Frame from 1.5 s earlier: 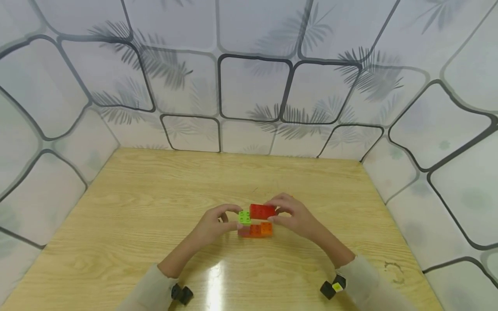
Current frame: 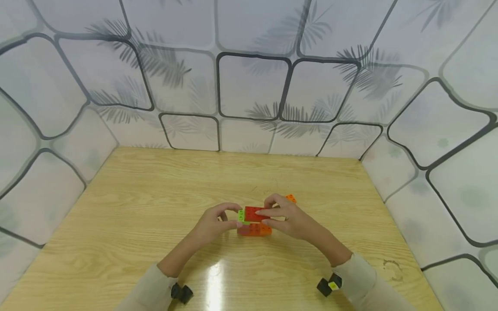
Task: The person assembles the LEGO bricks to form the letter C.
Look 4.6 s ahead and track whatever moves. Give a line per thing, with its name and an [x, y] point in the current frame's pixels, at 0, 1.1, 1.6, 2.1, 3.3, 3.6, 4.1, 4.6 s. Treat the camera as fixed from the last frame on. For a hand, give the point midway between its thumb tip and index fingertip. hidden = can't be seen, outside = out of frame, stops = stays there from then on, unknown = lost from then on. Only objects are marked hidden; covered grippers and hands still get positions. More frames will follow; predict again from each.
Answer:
small orange LEGO brick: [290, 199] [290, 199] [290, 199] [289, 201] [288, 203] [288, 204] [277, 213] [276, 215]
left hand: [242, 216] [250, 213] [253, 213] stops
right hand: [261, 219] [261, 215] [262, 216] [287, 197] [289, 201] [288, 204] [277, 213] [275, 218]

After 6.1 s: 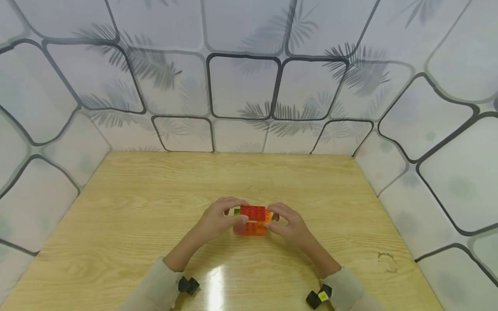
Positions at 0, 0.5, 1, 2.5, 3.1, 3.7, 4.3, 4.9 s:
long red LEGO brick: [253, 213] [252, 212] [253, 213] [254, 212] [253, 211] [253, 200] [251, 189] [250, 187]
small orange LEGO brick: [268, 216] [268, 215] [268, 216] [269, 216] [268, 215] [265, 207] [262, 196] [260, 193]
green, pink and orange LEGO assembly: [245, 228] [245, 228] [245, 228] [245, 228] [245, 228] [245, 221] [243, 213] [242, 210]
left hand: [250, 211] [250, 211] [250, 211] [238, 215] [238, 217] [239, 207] [238, 195] [237, 191]
right hand: [266, 219] [265, 219] [266, 219] [270, 219] [270, 220] [267, 208] [263, 196] [262, 193]

